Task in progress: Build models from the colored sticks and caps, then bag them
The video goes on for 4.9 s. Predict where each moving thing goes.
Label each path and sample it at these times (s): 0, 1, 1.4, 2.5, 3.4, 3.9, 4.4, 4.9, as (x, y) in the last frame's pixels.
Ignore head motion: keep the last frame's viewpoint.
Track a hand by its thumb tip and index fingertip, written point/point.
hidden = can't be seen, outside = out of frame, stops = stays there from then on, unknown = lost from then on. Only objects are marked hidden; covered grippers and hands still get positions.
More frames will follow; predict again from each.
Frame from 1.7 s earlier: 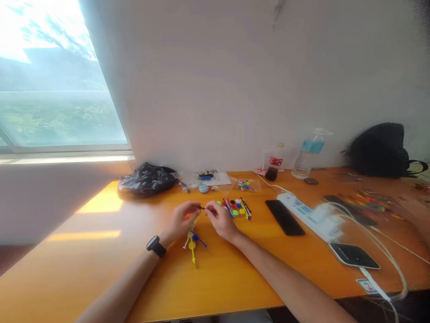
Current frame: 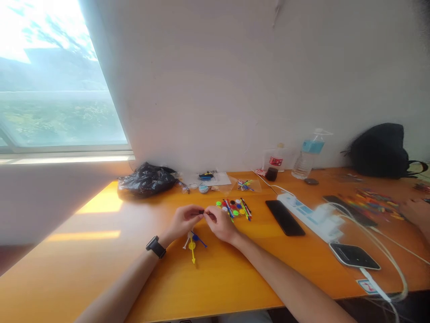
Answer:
black arrow stick: (204, 213) (203, 213) (203, 213) (203, 213) (202, 215) (203, 213) (204, 229) (205, 229)
black round cap: (201, 213) hidden hidden (201, 213) (200, 215) (202, 223) (203, 230) (203, 230)
left hand: (205, 216)/(206, 212) (205, 215)/(205, 214) (205, 217)/(206, 213) (205, 218)/(207, 214) (203, 219)/(203, 216) (202, 215)/(201, 214) (201, 212)/(203, 213) (195, 205)/(202, 205)
right hand: (205, 215)/(205, 218) (205, 214)/(205, 219) (205, 215)/(204, 217) (206, 215)/(206, 217) (205, 217)/(206, 223) (205, 215)/(207, 219) (209, 223)/(211, 225) (211, 203)/(211, 202)

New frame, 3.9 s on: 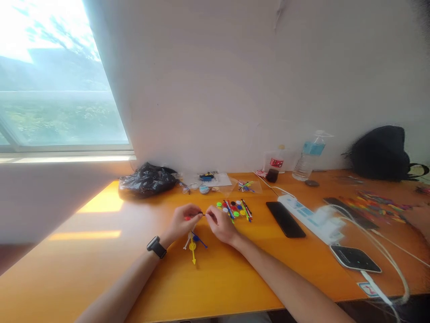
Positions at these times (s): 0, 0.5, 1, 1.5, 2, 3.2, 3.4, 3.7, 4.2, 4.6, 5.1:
black arrow stick: (204, 214) (205, 230) stops
clear plastic bag: (228, 188) (228, 188) (228, 188) (224, 184) (214, 171) (200, 177) (196, 179) (197, 180) (196, 158) (200, 153) (198, 176)
left hand: (203, 216)/(202, 215) (202, 213)/(204, 214) (197, 206)/(203, 206) (190, 201)/(195, 202) (203, 176)/(200, 170) (199, 177)/(198, 164) (191, 177)/(193, 168) (196, 178)/(198, 170) (197, 174)/(201, 177) (206, 178)/(209, 184) (202, 182)/(211, 164)
right hand: (206, 216)/(207, 220) (210, 224)/(212, 226) (212, 204)/(212, 203) (219, 184)/(221, 185) (220, 162)/(224, 158) (210, 180)/(205, 178) (209, 183)/(205, 188) (199, 179)/(198, 184) (200, 170)/(194, 173) (209, 157)/(201, 149) unknown

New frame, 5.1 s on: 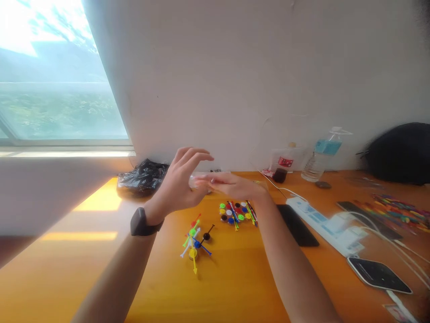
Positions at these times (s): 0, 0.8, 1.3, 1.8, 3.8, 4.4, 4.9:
clear plastic bag: (201, 180) (193, 184) (185, 181) (186, 180) (186, 180) (188, 180) (190, 182)
red stick-and-cap model: (194, 223) (194, 223) (194, 223) (190, 225) (178, 193) (177, 193) (181, 195)
green stick-and-cap model: (192, 232) (192, 232) (192, 232) (192, 232) hidden (217, 166) (202, 180)
left hand: (205, 184)/(216, 164) (198, 197)/(206, 193) (187, 192)/(191, 183) (190, 193)/(192, 183) (194, 188)/(196, 179) (195, 190)/(197, 179) (196, 192)/(200, 183)

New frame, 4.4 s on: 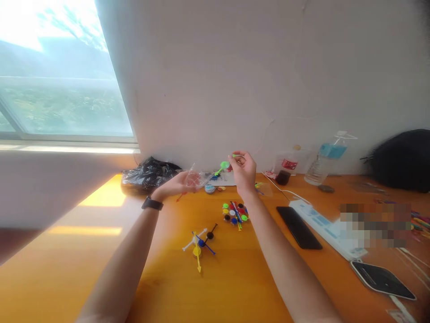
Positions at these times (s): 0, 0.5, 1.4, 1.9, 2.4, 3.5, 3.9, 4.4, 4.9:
black arrow stick: (212, 234) (212, 234) (212, 234) (212, 234) (212, 234) (214, 188) (215, 171) (213, 182) (211, 191)
black round cap: (210, 235) (210, 235) (210, 235) (210, 235) (210, 235) (215, 185) (214, 170) (213, 182) (213, 192)
clear plastic bag: (193, 179) (195, 181) (200, 180) (202, 178) (198, 179) (196, 177) (200, 178) (206, 178) (209, 187)
red stick-and-cap model: (183, 192) (187, 193) (192, 195) (189, 194) (185, 193) (183, 193) (187, 194) (192, 196) (223, 205)
green stick-and-cap model: (224, 166) (210, 180) (214, 172) hidden hidden hidden hidden hidden (219, 199)
right hand: (230, 154)/(233, 154) (210, 170)/(212, 172) (220, 160)/(219, 161) (212, 185)/(211, 177) (216, 188)/(222, 188) (225, 184)/(221, 184) (223, 167)/(220, 171) (218, 178)/(216, 182) (219, 173)/(216, 178)

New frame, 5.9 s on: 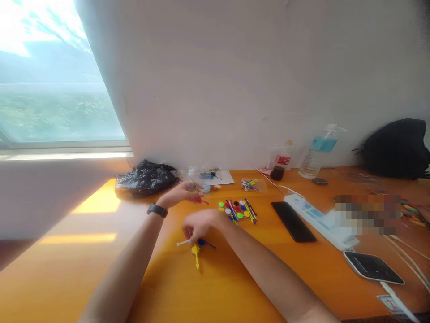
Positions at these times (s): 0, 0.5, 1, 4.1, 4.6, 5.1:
clear plastic bag: (196, 186) (195, 188) (206, 202) (201, 191) (198, 188) (200, 194)
white stick-and-cap model: (190, 240) (189, 232) (188, 202) hidden hidden hidden
yellow stick-and-cap model: (196, 250) (196, 250) (196, 250) hidden (180, 222) (189, 186)
left hand: (203, 195)/(203, 190) (203, 200)/(204, 193) (205, 204)/(206, 200) (204, 203)/(208, 197) (201, 205)/(205, 201) unknown
right hand: (193, 252)/(191, 242) (186, 234)/(186, 233) (189, 193)/(191, 198) unknown

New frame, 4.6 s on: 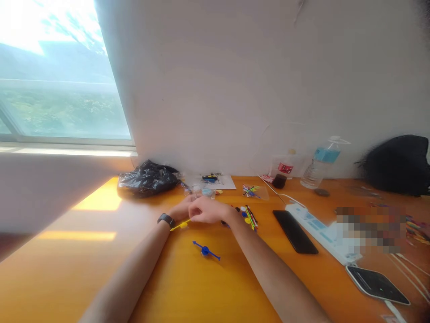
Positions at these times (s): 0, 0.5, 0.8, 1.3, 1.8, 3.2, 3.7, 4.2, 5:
clear plastic bag: (200, 191) (202, 198) (203, 202) (204, 204) (204, 204) (206, 199) (206, 199) (205, 205) (205, 206)
yellow stick-and-cap model: (183, 224) (193, 189) (215, 184) (216, 184) (212, 191) (204, 201) stops
blue stick-and-cap model: (205, 250) (205, 250) (205, 250) (205, 250) (205, 250) (207, 251) (198, 238) (209, 179) (213, 184)
right hand: (195, 221)/(194, 222) (206, 194)/(204, 196) (222, 179)/(220, 182) (221, 177)/(216, 181) (216, 179)/(210, 183) (210, 262)/(210, 251) (198, 245)/(201, 242) (212, 182)/(206, 179) (218, 185)/(212, 185)

